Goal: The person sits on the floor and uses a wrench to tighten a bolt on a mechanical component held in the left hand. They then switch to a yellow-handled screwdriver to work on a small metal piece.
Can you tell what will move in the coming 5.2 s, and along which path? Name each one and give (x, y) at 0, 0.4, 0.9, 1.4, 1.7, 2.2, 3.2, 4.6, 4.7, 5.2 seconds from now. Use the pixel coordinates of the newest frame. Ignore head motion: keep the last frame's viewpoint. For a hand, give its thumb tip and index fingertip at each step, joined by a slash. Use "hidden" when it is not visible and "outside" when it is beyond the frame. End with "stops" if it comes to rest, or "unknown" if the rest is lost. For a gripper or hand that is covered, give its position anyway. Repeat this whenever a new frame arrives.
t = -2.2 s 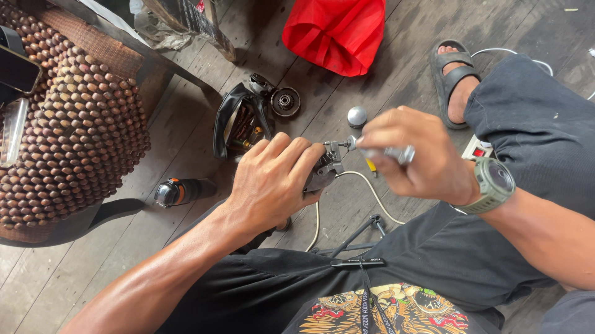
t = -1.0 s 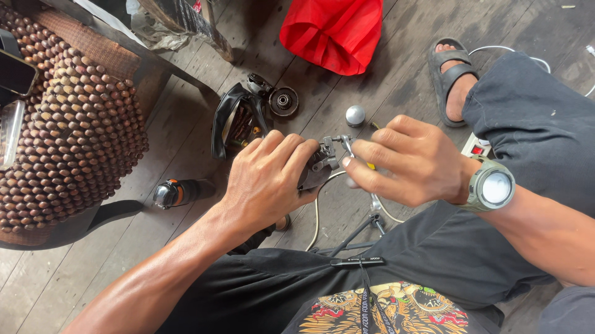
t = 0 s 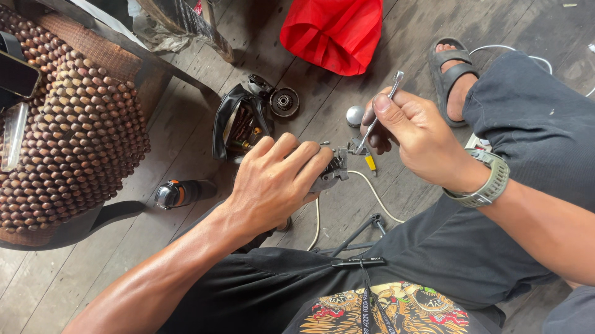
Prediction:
silver wrench: (379, 113) (378, 120) (415, 124) (365, 168) (386, 144) (400, 102) (385, 141) (359, 165) (363, 165) (395, 94)
left hand: (314, 183)/(327, 153) (320, 178)/(331, 156) (326, 177)/(318, 148) (319, 174)/(316, 142) (319, 195)/(317, 146) (317, 198)/(317, 147) (317, 194)/(315, 146) (321, 186)/(312, 142) (319, 179)/(314, 142) (322, 190)/(318, 146)
right hand: (375, 98)/(362, 125) (371, 102)/(368, 134) (403, 131)/(392, 124) (351, 177)/(355, 160) (375, 148)/(364, 139) (397, 96)/(387, 104) (372, 146)/(361, 137) (356, 167)/(350, 160) (354, 170)/(350, 159) (393, 83)/(379, 100)

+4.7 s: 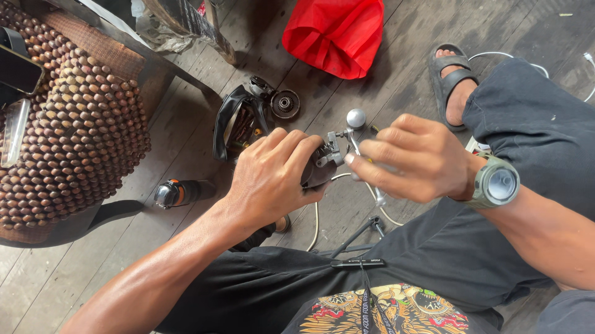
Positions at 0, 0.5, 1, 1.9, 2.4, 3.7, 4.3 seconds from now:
silver wrench: (364, 167) (397, 98) (371, 164) (384, 112) (390, 157) (401, 143) (378, 158)
left hand: (320, 181)/(316, 143) (323, 191)/(320, 148) (325, 183)/(316, 142) (319, 195)/(324, 148) (323, 184)/(318, 141) (322, 186)/(321, 144) (321, 193)/(323, 144)
right hand: (356, 172)/(352, 160) (395, 87)/(381, 104) (368, 168)/(358, 157) (383, 102)/(369, 120) (378, 159)/(370, 148) (391, 146)/(379, 135) (370, 162)/(359, 149)

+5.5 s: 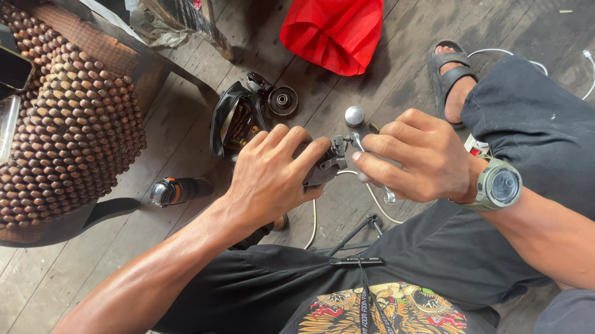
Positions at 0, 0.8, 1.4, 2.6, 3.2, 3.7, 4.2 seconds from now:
silver wrench: (372, 167) (392, 161) (373, 165) (363, 166) (382, 107) (378, 165) (381, 152)
right hand: (363, 169)/(358, 158) (382, 164)/(373, 152) (366, 171)/(356, 156) (357, 163)/(353, 159) (381, 94)/(371, 111) (373, 173)/(363, 155) (375, 156)/(361, 141)

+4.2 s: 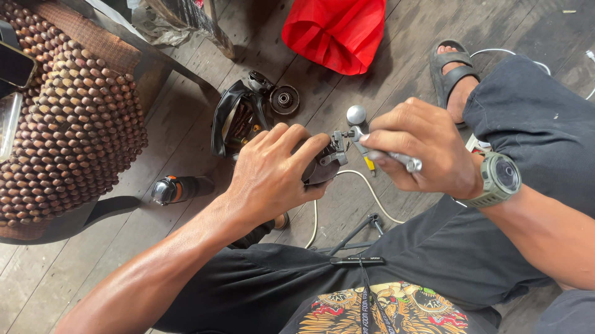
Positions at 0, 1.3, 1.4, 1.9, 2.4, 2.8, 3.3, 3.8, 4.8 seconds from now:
silver wrench: (384, 151) (384, 151) (388, 137) (421, 110) (376, 162) (386, 109) (394, 156) (394, 135) (381, 160)
left hand: (321, 182)/(325, 141) (319, 190)/(324, 145) (318, 186)/(325, 145) (319, 187)/(326, 145) (318, 189)/(327, 142) (318, 196)/(332, 149) (319, 192)/(326, 143) (319, 191)/(326, 146) (321, 187)/(326, 144)
right hand: (377, 155)/(364, 140) (374, 155)/(364, 140) (376, 142)/(367, 133) (408, 113)/(402, 108) (368, 168)/(361, 153) (380, 101)/(370, 121) (385, 159)/(373, 146) (381, 138)/(373, 132) (371, 162)/(365, 150)

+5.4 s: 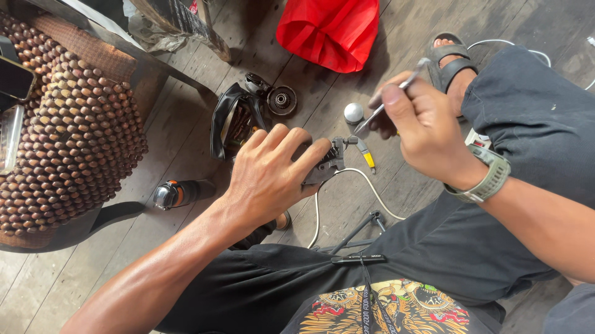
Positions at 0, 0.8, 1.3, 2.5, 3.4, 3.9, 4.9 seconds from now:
silver wrench: (390, 98) (366, 160) (381, 101) (373, 105) (379, 129) (391, 100) (371, 108)
left hand: (319, 174)/(322, 147) (318, 188)/(320, 141) (325, 173)/(323, 148) (317, 184)/(322, 148) (329, 167)/(320, 145) (321, 173)/(322, 148) (316, 162)/(323, 149)
right hand: (388, 88)/(375, 106) (367, 170)/(351, 151) (382, 87)/(368, 105) (370, 90)/(353, 118) (368, 132)/(359, 128) (383, 96)/(371, 111) (368, 95)/(355, 120)

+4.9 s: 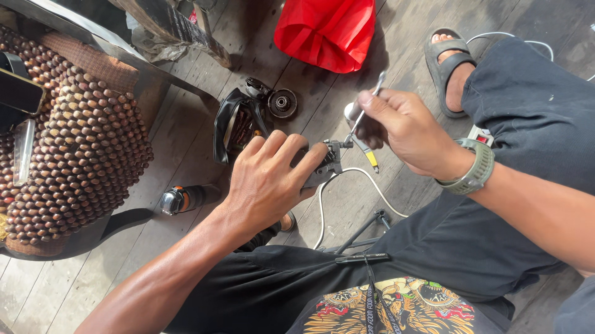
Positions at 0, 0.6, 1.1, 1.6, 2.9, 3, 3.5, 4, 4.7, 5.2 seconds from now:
silver wrench: (365, 108) (370, 165) (370, 106) (388, 144) (394, 140) (381, 153) (369, 164) (378, 114) (377, 108) (356, 102)
dark metal mechanical component with spring and bolt: (317, 164) (315, 164) (317, 164) (317, 163) (317, 162) (317, 162) (316, 162) (317, 164) (315, 156) (297, 155)
left hand: (313, 164)/(319, 151) (323, 164)/(317, 147) (303, 157)/(319, 149) (310, 164)/(317, 147) (317, 161)/(319, 148) (317, 156)/(319, 146) (320, 170)/(317, 146) (299, 150)/(319, 147) (328, 152)/(325, 149) (311, 176)/(291, 135)
right hand: (361, 95)/(351, 120) (357, 172)/(353, 155) (364, 97)/(356, 121) (376, 149)/(365, 139) (377, 141)/(369, 138) (373, 160)/(357, 147) (357, 168)/(353, 153) (371, 113)/(363, 121) (368, 101)/(363, 122) (352, 97)/(353, 117)

